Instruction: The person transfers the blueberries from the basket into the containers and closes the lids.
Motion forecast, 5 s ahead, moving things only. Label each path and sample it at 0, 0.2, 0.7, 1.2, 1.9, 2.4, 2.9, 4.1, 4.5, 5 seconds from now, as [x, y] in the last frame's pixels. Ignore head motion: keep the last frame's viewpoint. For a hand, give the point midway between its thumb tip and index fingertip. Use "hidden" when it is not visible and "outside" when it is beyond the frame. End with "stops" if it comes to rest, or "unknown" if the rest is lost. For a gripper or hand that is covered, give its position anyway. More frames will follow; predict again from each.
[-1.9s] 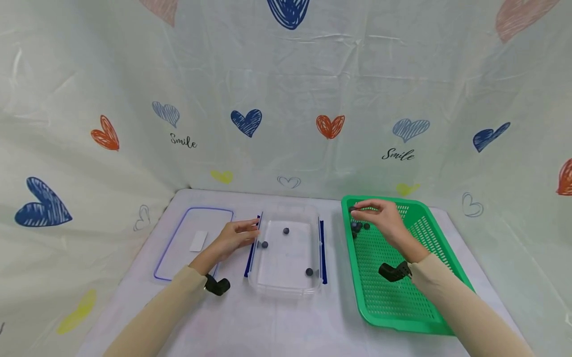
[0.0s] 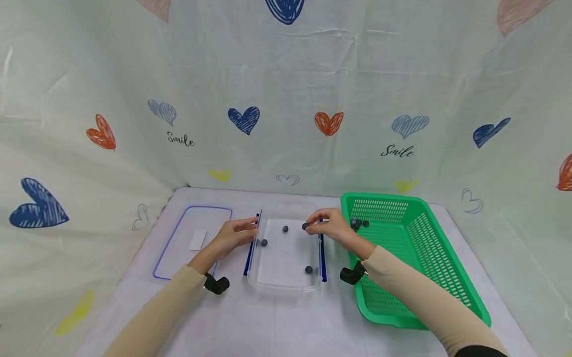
blueberry: [305, 226] [302, 230] [292, 234] stops
right hand: [304, 228] [303, 229] [311, 220] [333, 211] [356, 207] [365, 208] [369, 212] [367, 222] stops

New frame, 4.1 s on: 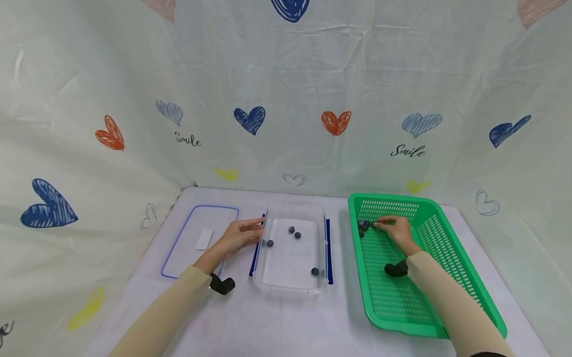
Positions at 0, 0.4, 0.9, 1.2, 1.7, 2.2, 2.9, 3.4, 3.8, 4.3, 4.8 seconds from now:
blueberry: [374, 224] [374, 225] [375, 225] [378, 225] [383, 223] [382, 220] [373, 217] [360, 217] [343, 215] [329, 218] [319, 222]
right hand: [375, 223] [374, 224] [375, 225] [378, 224] [383, 222] [382, 221] [372, 218] [359, 217] [344, 217] [328, 219] [318, 223]

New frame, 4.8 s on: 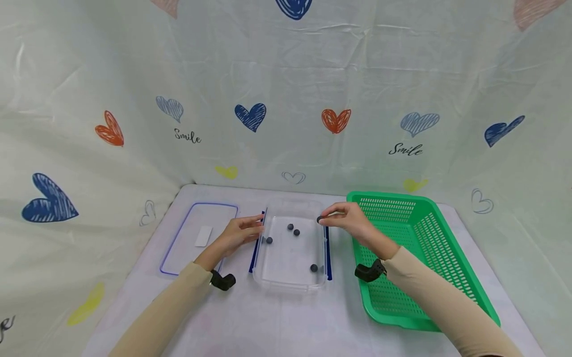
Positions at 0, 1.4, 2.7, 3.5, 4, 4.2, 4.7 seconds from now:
blueberry: [319, 219] [273, 255] stops
right hand: [318, 220] [331, 214] [362, 219] [360, 227] [359, 231] stops

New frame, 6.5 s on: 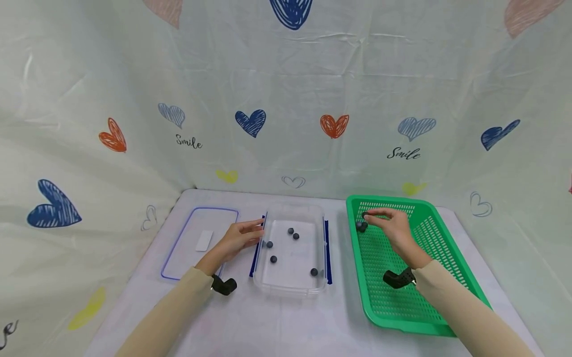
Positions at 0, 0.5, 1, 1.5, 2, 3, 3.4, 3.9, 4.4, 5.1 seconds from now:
blueberry: [365, 214] [349, 212] [327, 214] [314, 221] [307, 231] [313, 278] stops
right hand: [365, 216] [351, 213] [328, 217] [314, 223] [310, 229] [336, 216] [351, 213] [361, 213] [364, 220] [363, 228]

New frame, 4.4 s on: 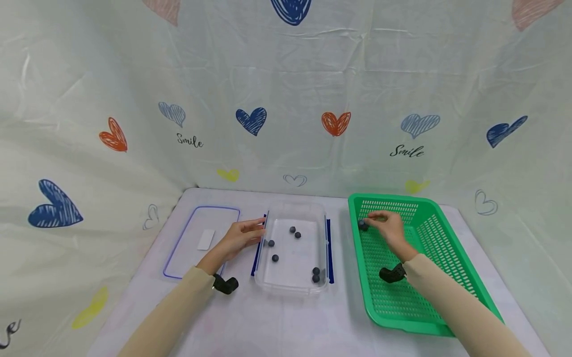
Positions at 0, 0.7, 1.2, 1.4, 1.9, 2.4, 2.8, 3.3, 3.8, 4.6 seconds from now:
blueberry: [364, 227] [364, 227] [363, 227] [364, 228] [364, 226] [367, 221] [367, 218] [363, 215] [352, 217] [326, 224]
right hand: [366, 218] [365, 227] [364, 228] [364, 228] [365, 227] [369, 221] [369, 218] [364, 215] [353, 217] [327, 224]

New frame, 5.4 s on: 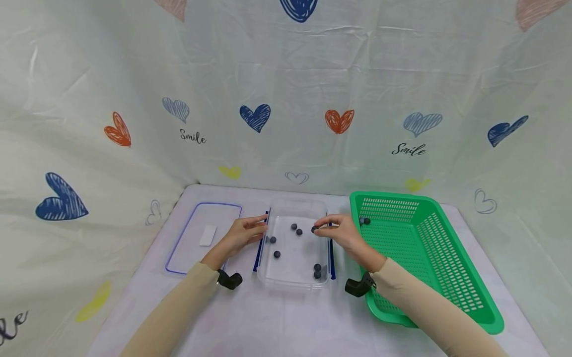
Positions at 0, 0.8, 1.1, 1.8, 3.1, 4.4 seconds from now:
blueberry: [314, 229] [306, 258] stops
right hand: [312, 231] [318, 225] [329, 217] [361, 209] [374, 220] [366, 221]

